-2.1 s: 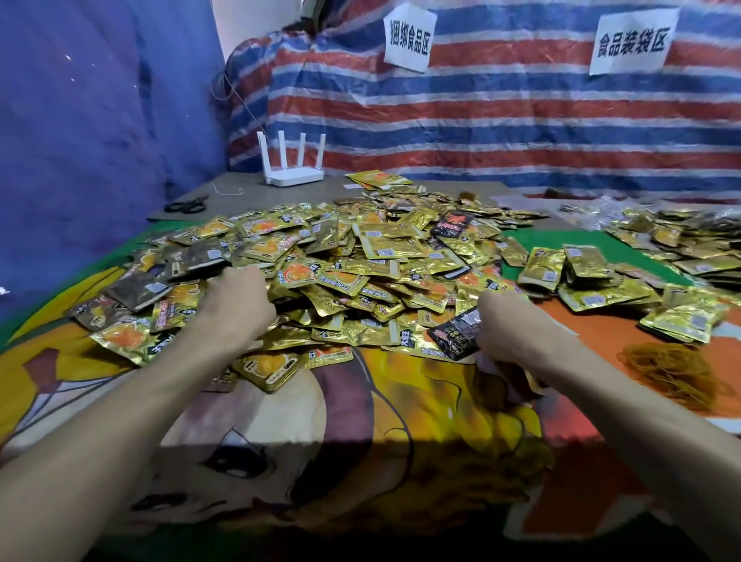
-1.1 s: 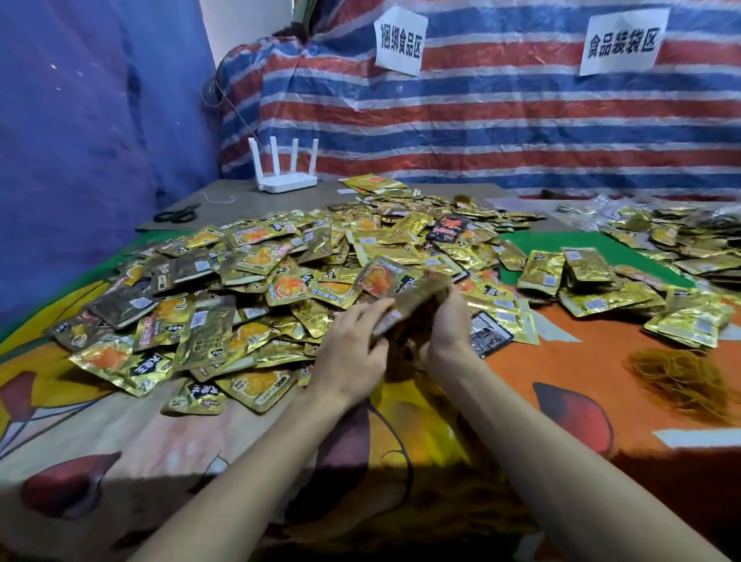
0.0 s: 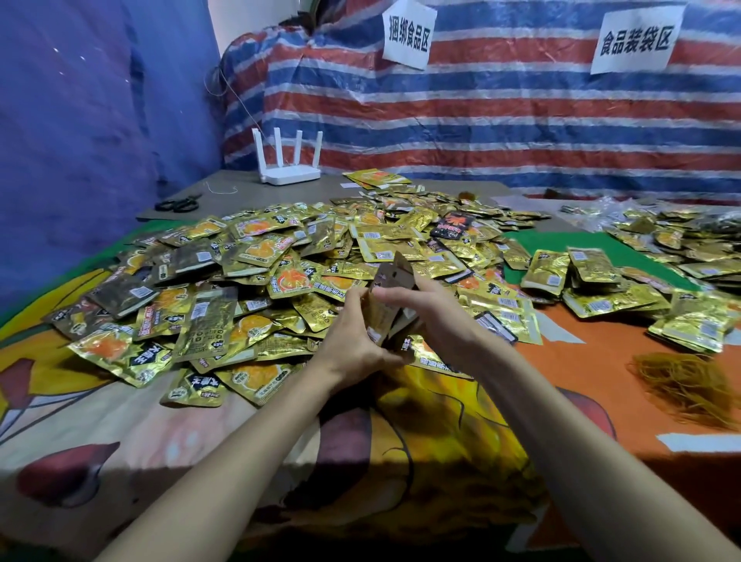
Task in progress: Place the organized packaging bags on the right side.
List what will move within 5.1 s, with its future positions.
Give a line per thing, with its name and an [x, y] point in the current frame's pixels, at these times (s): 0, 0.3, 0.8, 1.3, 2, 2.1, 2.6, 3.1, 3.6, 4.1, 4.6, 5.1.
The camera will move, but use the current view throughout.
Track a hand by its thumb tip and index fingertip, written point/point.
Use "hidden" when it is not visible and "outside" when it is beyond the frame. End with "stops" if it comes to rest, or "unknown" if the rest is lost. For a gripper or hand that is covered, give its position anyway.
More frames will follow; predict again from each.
stack of golden snack packets: [390, 301] [376, 284] [379, 303] [391, 328] [384, 330] [381, 330] [374, 324] [370, 328] [370, 328] [371, 328] [371, 328] [362, 326]
thin yellow rubber band: hidden hidden hidden hidden hidden hidden hidden hidden [651, 345] [644, 338] [646, 323] [544, 281]
left hand: [411, 356]/[378, 294] [409, 323]/[364, 267] [406, 361]/[381, 285] [405, 370]/[416, 319] [413, 349]/[412, 322] [411, 341]/[414, 324] [406, 340]/[402, 323] [382, 352]/[397, 328] [382, 349]/[403, 312] [381, 347]/[409, 292] [381, 348]/[409, 302] [393, 337]/[398, 297]
right hand: [371, 297]/[375, 300] [344, 312]/[389, 203] [365, 312]/[367, 243] [389, 334]/[379, 267] [399, 328]/[382, 297] [408, 327]/[390, 292] [623, 342]/[603, 333] [669, 360]/[670, 363] [663, 337]/[661, 338] [645, 341]/[646, 334] [665, 325]/[665, 319] [549, 281]/[544, 267]

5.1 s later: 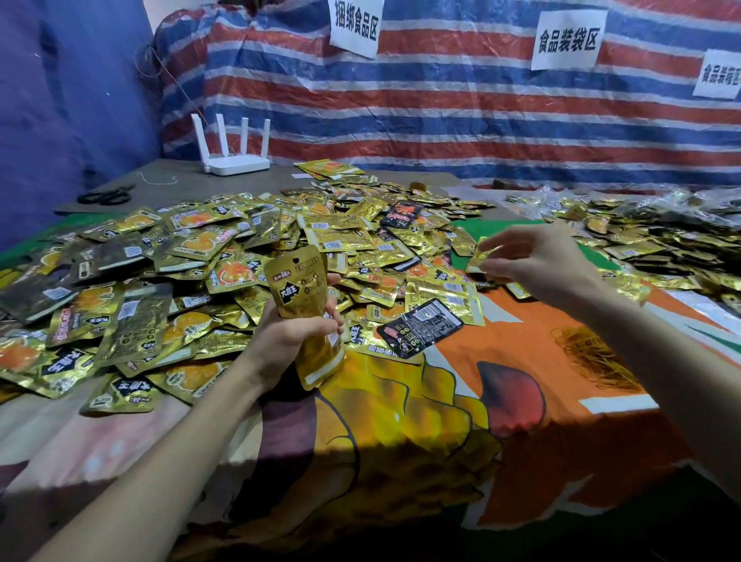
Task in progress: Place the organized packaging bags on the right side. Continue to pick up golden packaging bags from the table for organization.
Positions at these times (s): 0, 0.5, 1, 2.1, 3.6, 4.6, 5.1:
stack of golden snack packets: [306, 316] [298, 318] [294, 321] [258, 287] [336, 290] [304, 329] [318, 326]
thin yellow rubber band: [480, 264] [334, 296] [341, 299] hidden [325, 301] [304, 321] [330, 341]
left hand: [336, 325]/[343, 286] [327, 328]/[344, 324] [324, 323]/[338, 305] [288, 273]/[282, 250] [317, 322]/[312, 320] [276, 263]/[279, 256] [324, 294]/[301, 278]
right hand: [485, 265]/[481, 251] [342, 297]/[339, 283] [352, 282]/[348, 298] [282, 322]/[289, 301] [343, 304]/[344, 307] [315, 362]/[306, 340] [323, 370]/[319, 333]

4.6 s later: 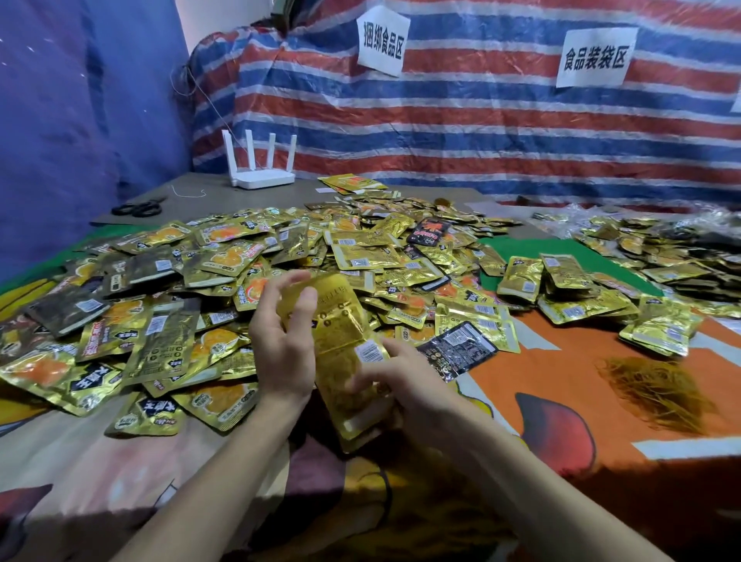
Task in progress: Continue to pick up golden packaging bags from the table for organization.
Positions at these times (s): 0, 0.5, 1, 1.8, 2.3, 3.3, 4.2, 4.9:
stack of golden snack packets: [339, 357] [354, 355] [444, 318] [637, 275] [619, 288] stops
thin yellow rubber band: [337, 346] [364, 369] [440, 311] hidden hidden hidden hidden hidden
black snack packet with white label: [456, 350] [456, 350] [456, 350] [456, 350] [456, 350] [420, 362] [399, 365] [400, 364]
left hand: [310, 285]/[313, 278] [360, 320]/[337, 302] [381, 337]/[377, 331] [394, 366]/[391, 370] [396, 365]/[391, 370] [338, 384]/[321, 321] [295, 355]/[321, 327] [308, 335]/[314, 316]
right hand: [348, 391]/[339, 367] [354, 399]/[351, 359] [427, 345]/[430, 327] [636, 284]/[654, 286] [619, 267]/[659, 278] [398, 381]/[403, 331] [406, 367]/[406, 345] [401, 365]/[409, 354]

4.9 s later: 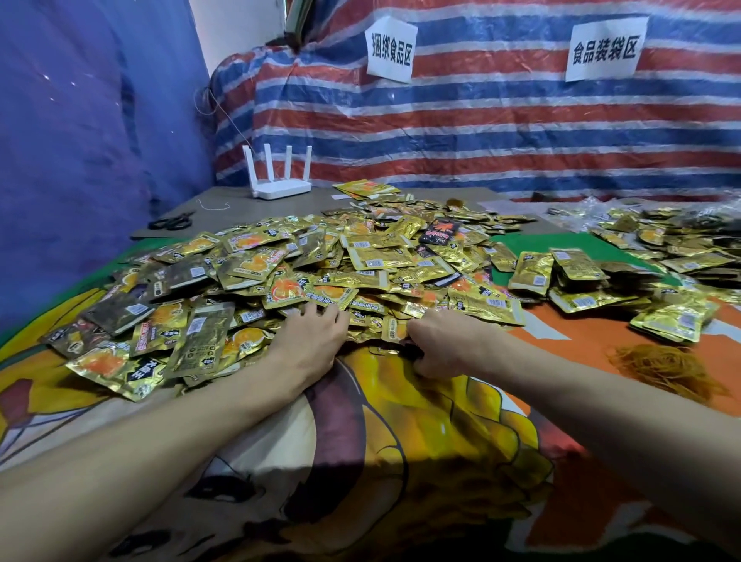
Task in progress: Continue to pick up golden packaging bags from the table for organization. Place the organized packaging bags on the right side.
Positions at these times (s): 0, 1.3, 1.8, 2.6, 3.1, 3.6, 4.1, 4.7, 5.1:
stack of golden packets with orange picture: hidden [333, 258] [356, 251] [382, 302] [391, 314] [406, 336] [403, 341] [368, 302] [371, 304]
single golden snack packet: hidden hidden hidden hidden hidden hidden hidden [311, 290] [272, 331]
left hand: [328, 330]/[333, 313] [321, 248]/[320, 259] [319, 237]/[323, 234] [377, 328]/[361, 277] [380, 338]/[376, 282] [379, 381]/[392, 302] [377, 369]/[369, 341] [394, 350]/[382, 331] [380, 340]/[373, 309]
right hand: [415, 355]/[422, 345] [434, 271]/[430, 284] [402, 279]/[396, 270] [408, 311]/[402, 283] [410, 309]/[416, 295] [437, 279]/[417, 295] [424, 323]/[409, 320] [369, 288]/[372, 292] [371, 294]/[377, 291]

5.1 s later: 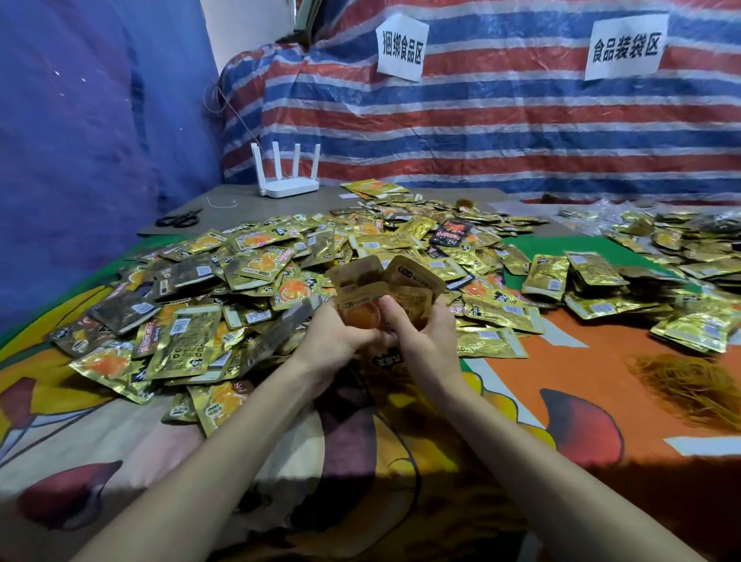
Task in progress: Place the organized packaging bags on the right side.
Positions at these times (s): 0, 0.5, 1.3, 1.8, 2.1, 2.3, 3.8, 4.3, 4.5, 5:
stack of golden packets with orange picture: [382, 307] [389, 317] [397, 331] [374, 303] [367, 306] [376, 316] [351, 343] [363, 340] [370, 346] [346, 317]
thin yellow rubber band: hidden hidden hidden hidden hidden [614, 319] [396, 338] [431, 312] [440, 317] [390, 327]
single golden snack packet: [281, 336] [275, 371] stops
left hand: [391, 344]/[383, 312] [411, 334]/[386, 300] [431, 343]/[416, 308] [393, 285]/[406, 286] [384, 278]/[395, 283] [404, 302]/[406, 289] [372, 332]/[386, 299] [389, 336]/[401, 313] [393, 342]/[407, 324] [371, 312]/[375, 289]
right hand: [383, 297]/[388, 294] [407, 270]/[388, 286] [473, 303]/[477, 306] [652, 364]/[654, 365] [646, 333]/[651, 343] [618, 308]/[627, 317] [392, 329]/[393, 328] [424, 302]/[416, 269] [422, 307]/[419, 267] [366, 351]/[371, 294]

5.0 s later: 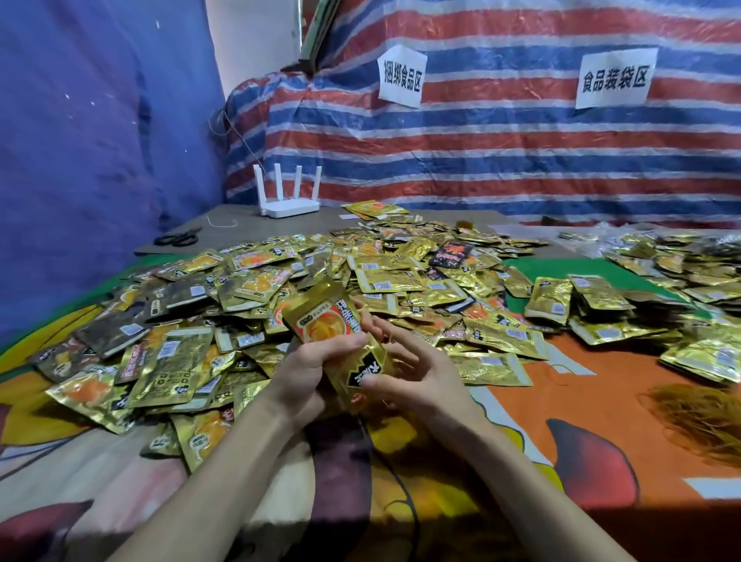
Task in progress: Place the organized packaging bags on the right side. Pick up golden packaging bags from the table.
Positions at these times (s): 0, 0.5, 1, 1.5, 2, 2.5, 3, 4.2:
stack of golden packets with orange picture: [342, 342] [336, 330] [353, 333] [400, 323] [406, 338] [409, 337] [415, 340] [596, 354]
thin yellow rubber band: [388, 353] [345, 341] [365, 346] [382, 350] [389, 353] [400, 351] hidden hidden
left hand: [368, 338]/[372, 313] [356, 312]/[359, 301] [367, 314]/[377, 319] [397, 365]/[377, 363] [363, 344]/[357, 351] [400, 357]/[378, 363] [422, 341]/[415, 348] [437, 376]/[438, 385]
right hand: [362, 379]/[368, 318] [327, 380]/[356, 327] [354, 355]/[358, 336] [392, 339]/[413, 333] [399, 347]/[408, 344] [403, 349]/[414, 345] [422, 378]/[420, 356] [617, 363]/[597, 370]

